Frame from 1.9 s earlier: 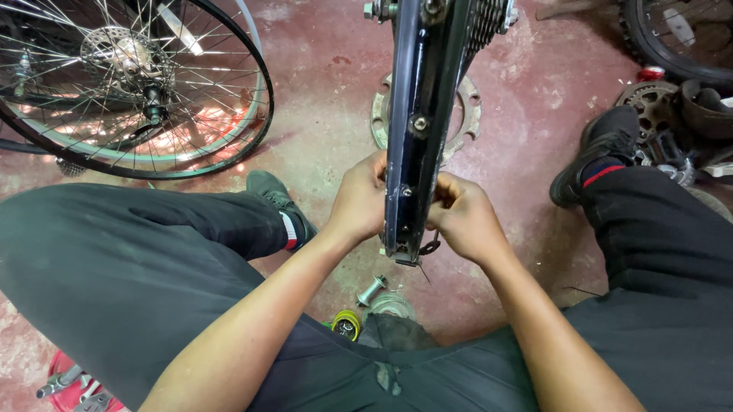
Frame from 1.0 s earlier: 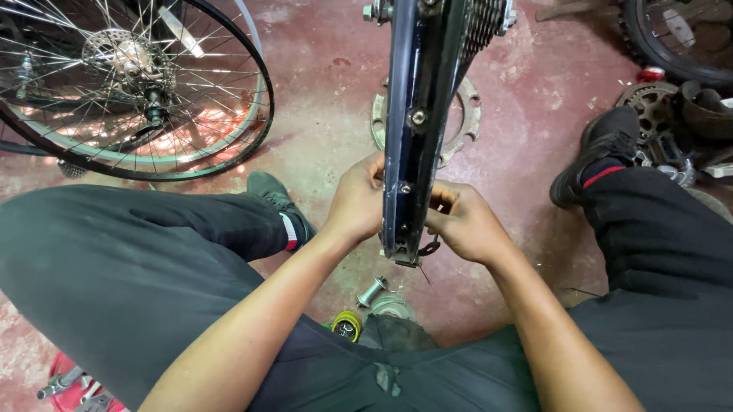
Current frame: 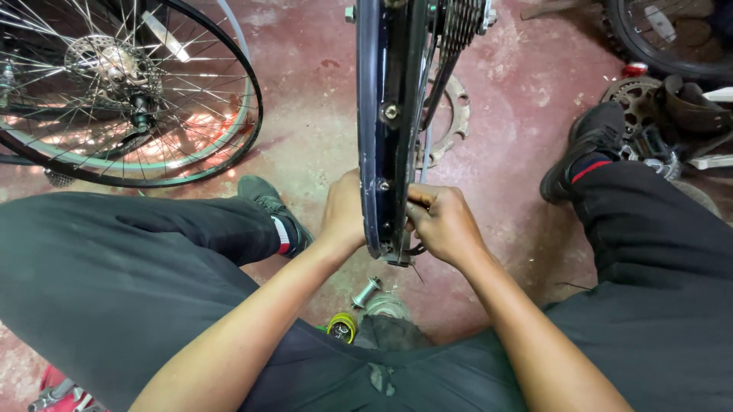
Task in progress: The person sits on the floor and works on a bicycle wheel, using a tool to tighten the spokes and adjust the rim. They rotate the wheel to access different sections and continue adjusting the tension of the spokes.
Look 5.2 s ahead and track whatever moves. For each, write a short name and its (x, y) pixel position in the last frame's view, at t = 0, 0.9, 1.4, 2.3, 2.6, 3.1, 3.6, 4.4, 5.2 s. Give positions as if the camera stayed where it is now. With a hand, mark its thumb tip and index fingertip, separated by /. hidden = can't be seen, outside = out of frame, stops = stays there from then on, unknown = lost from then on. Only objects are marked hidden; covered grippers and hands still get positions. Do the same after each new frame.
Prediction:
black bicycle wheel without tire: (395, 114) (413, 120) (413, 120) (418, 117) (419, 115) (421, 111) stops
left hand: (399, 190)/(400, 194) (396, 189)/(396, 192) (396, 187)/(397, 189) (396, 179)/(400, 191) (387, 170)/(396, 170) (390, 176)/(396, 181) (390, 177)/(398, 178) (391, 186)/(401, 180) (392, 184)/(397, 187)
right hand: (407, 207)/(394, 212) (399, 193)/(405, 198) (404, 194)/(409, 197) (427, 191)/(427, 184) (410, 199)/(413, 189) (396, 213)/(407, 198) (396, 215)/(413, 204) (397, 216)/(412, 213) (398, 217)/(412, 199)

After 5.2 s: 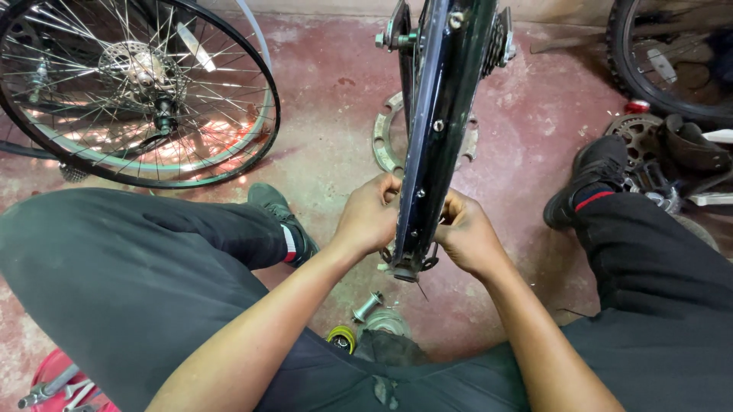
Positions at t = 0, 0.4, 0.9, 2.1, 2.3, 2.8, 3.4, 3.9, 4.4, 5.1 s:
black bicycle wheel without tire: (441, 126) (434, 125) (433, 126) (433, 120) (438, 122) (438, 119) (440, 123) (439, 123) (441, 122) (461, 133)
small metal spoke wrench: hidden (445, 218) (438, 200) (459, 196) (457, 195) (456, 194) (456, 195) (456, 195) (457, 195) (474, 205)
left hand: (407, 197)/(411, 200) (408, 205)/(409, 204) (410, 201)/(407, 205) (356, 133)/(360, 160) (361, 137)/(363, 162) (367, 143)/(367, 169) (371, 147)/(372, 174) (371, 149)/(372, 175) (374, 149)/(373, 178) (404, 167)/(401, 179)
right hand: (409, 230)/(424, 213) (416, 224)/(423, 213) (434, 207)/(432, 193) (459, 190)/(460, 181) (457, 191)/(458, 181) (457, 194)/(454, 184) (452, 194)/(450, 187) (452, 197)/(448, 191) (452, 197)/(447, 191) (479, 184)/(475, 177)

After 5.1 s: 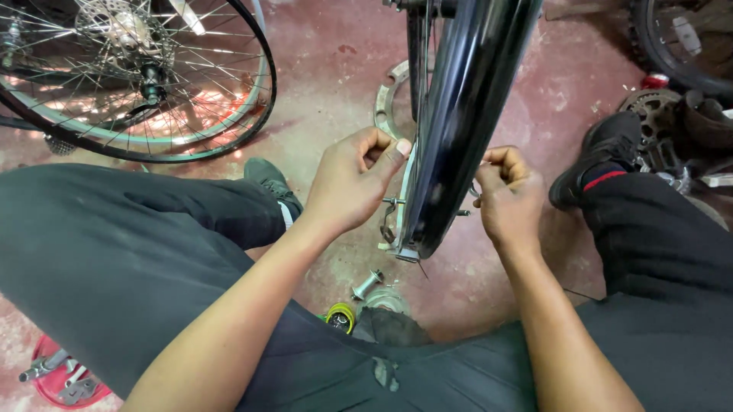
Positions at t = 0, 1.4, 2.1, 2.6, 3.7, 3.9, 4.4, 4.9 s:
black bicycle wheel without tire: (467, 109) (470, 101) (408, 101) (463, 97) (428, 119) (428, 119) (428, 119) (434, 125)
small metal spoke wrench: (475, 189) hidden (480, 197) hidden (462, 211) (467, 238) (473, 225) (479, 210)
left hand: (403, 147)/(400, 160) (382, 145)/(381, 151) (374, 146)/(368, 152) (379, 172)/(374, 178) (370, 165)/(371, 170) (376, 175)/(377, 178) (372, 183)/(369, 198) (397, 146)/(411, 172)
right hand: (482, 167)/(477, 159) (492, 193)/(497, 200) (474, 197)/(485, 197) (473, 198)/(480, 201) (455, 221)/(448, 213) (455, 218)/(451, 223) (467, 206)/(474, 224) (472, 187)/(470, 194)

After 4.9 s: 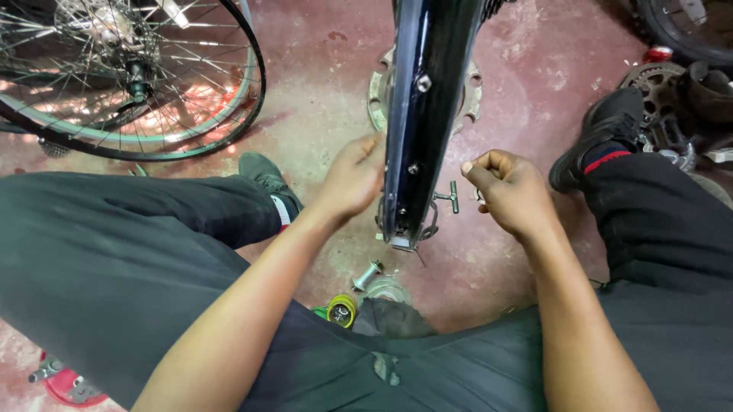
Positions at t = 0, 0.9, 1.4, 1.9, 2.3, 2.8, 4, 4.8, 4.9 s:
black bicycle wheel without tire: (425, 109) (446, 87) (444, 87) (446, 91) (440, 91) (442, 89) (449, 90) stops
left hand: (390, 133)/(406, 160) (385, 122)/(400, 139) (387, 123)/(398, 138) (388, 124)/(395, 133) (396, 131)/(401, 141) (398, 139)/(409, 168) (389, 122)/(397, 135) (398, 147)/(409, 161) (403, 156)/(413, 173)
right hand: (472, 172)/(470, 180) (463, 174)/(460, 172) (458, 179)/(455, 180) (455, 184)/(456, 190) (462, 201)/(468, 216) (460, 195)/(460, 207) (463, 185)/(464, 193) stops

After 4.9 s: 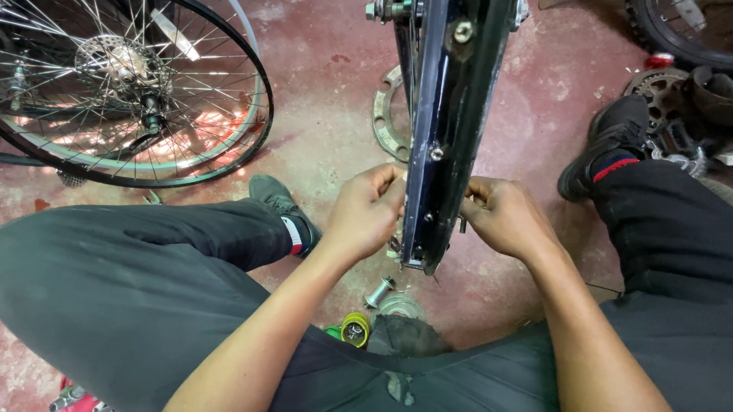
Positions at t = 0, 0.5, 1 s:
left hand: (406, 179)/(417, 195) (421, 159)/(422, 172) (387, 124)/(391, 105)

